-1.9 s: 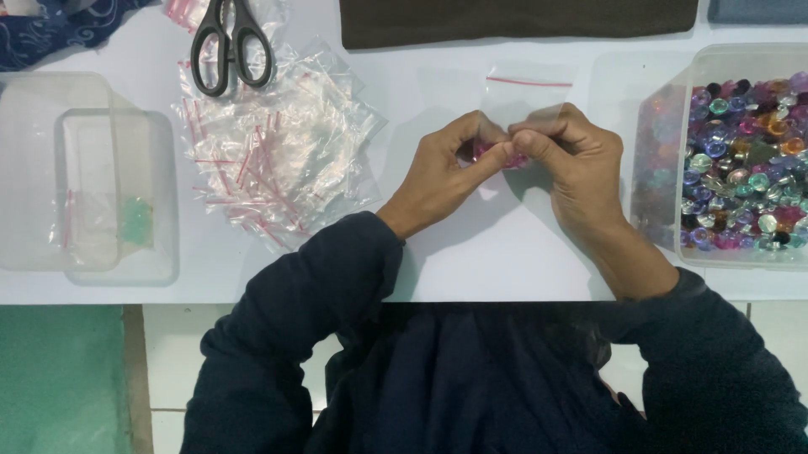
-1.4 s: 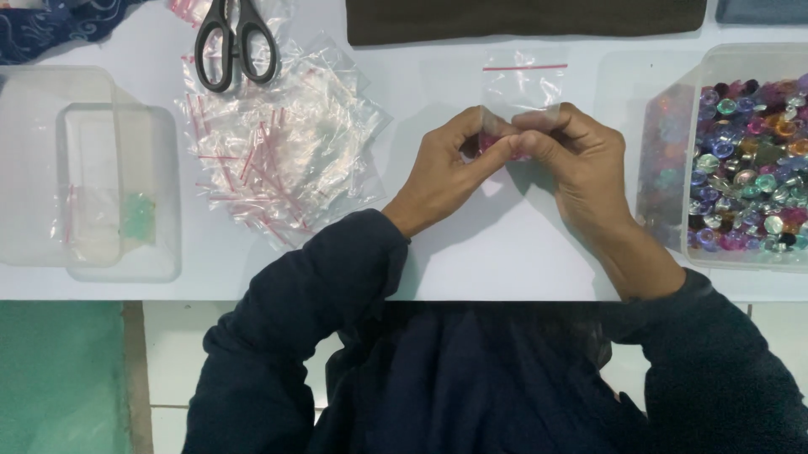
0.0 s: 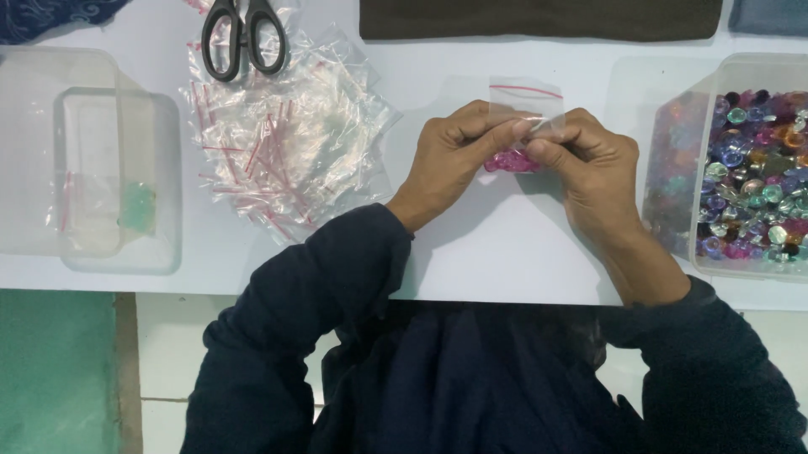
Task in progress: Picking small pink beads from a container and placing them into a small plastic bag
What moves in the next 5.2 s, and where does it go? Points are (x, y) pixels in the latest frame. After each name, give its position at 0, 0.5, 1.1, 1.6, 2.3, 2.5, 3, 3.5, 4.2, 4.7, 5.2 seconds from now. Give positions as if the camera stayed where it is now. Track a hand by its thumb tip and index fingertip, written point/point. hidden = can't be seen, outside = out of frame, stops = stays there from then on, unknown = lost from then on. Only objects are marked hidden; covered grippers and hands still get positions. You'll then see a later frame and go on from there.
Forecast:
small clear zip bag with pink beads: (521, 124) (517, 129) (523, 121) (529, 119) (551, 123) (557, 125) (557, 134) (565, 134) (545, 130) stops
left hand: (523, 126)/(531, 116) (497, 100)/(508, 90) (508, 111)/(513, 112) (533, 143)/(533, 128) (536, 155)/(536, 153) (535, 158)/(524, 164) (535, 159)/(528, 162) (537, 157)/(537, 158) (522, 124)/(520, 121) (518, 119)/(515, 117) (520, 121)/(511, 127)
right hand: (527, 142)/(531, 141) (516, 156)/(517, 150) (524, 146)/(527, 140) (536, 138)/(537, 132) (546, 134)/(550, 134) (566, 127)/(573, 133) (544, 143)/(548, 142) (566, 126)/(574, 124) (567, 127)/(571, 120) (580, 116)/(581, 118) (576, 121)/(582, 128)

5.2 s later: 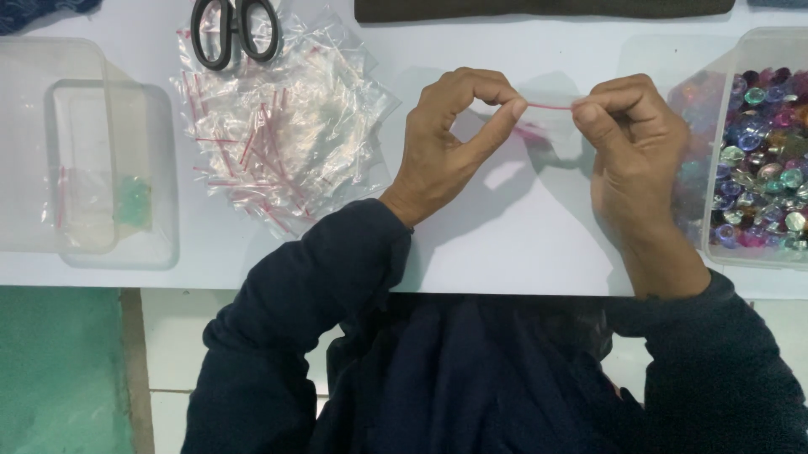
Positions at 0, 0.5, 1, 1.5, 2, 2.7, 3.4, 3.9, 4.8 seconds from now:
small clear zip bag with pink beads: (547, 120) (542, 135) (531, 131) (529, 132) (545, 140) (547, 143) (544, 135) (536, 135) (521, 126)
left hand: (520, 106)/(510, 112) (539, 137)/(533, 142) (528, 119)/(522, 123) (535, 132)/(524, 141) (539, 137)/(539, 138) (526, 117)/(523, 126) (540, 135)/(526, 141) (535, 125)/(530, 126) (529, 119)/(529, 112)
right hand: (579, 105)/(586, 112) (553, 128)/(562, 127) (564, 114)/(574, 115) (549, 129)/(555, 127) (533, 146)/(538, 126) (496, 166)/(502, 168) (526, 144)/(520, 122) (509, 155)/(501, 128) (516, 147)/(512, 150)

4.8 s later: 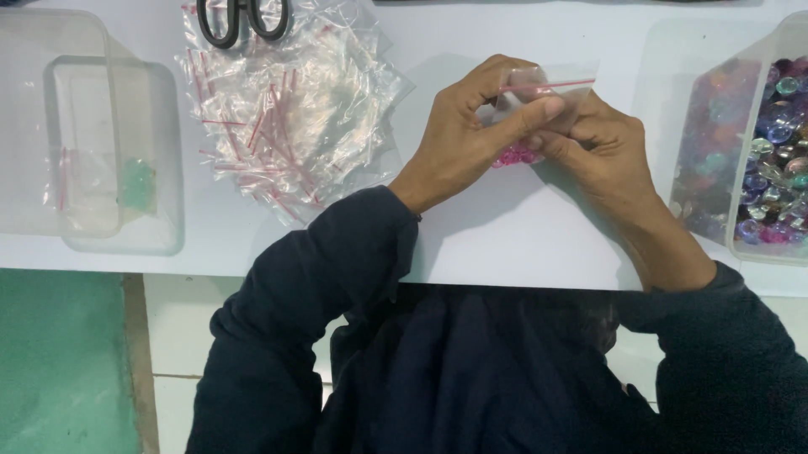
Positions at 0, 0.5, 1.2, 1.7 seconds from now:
small clear zip bag with pink beads: (540, 115) (547, 108) (554, 123) (554, 130)
left hand: (551, 107)/(550, 99) (551, 106)/(556, 98) (560, 127)/(562, 119) (564, 136)/(557, 140)
right hand: (533, 137)/(528, 140) (549, 121)/(534, 125) (531, 137)/(527, 115) (529, 141)/(530, 125)

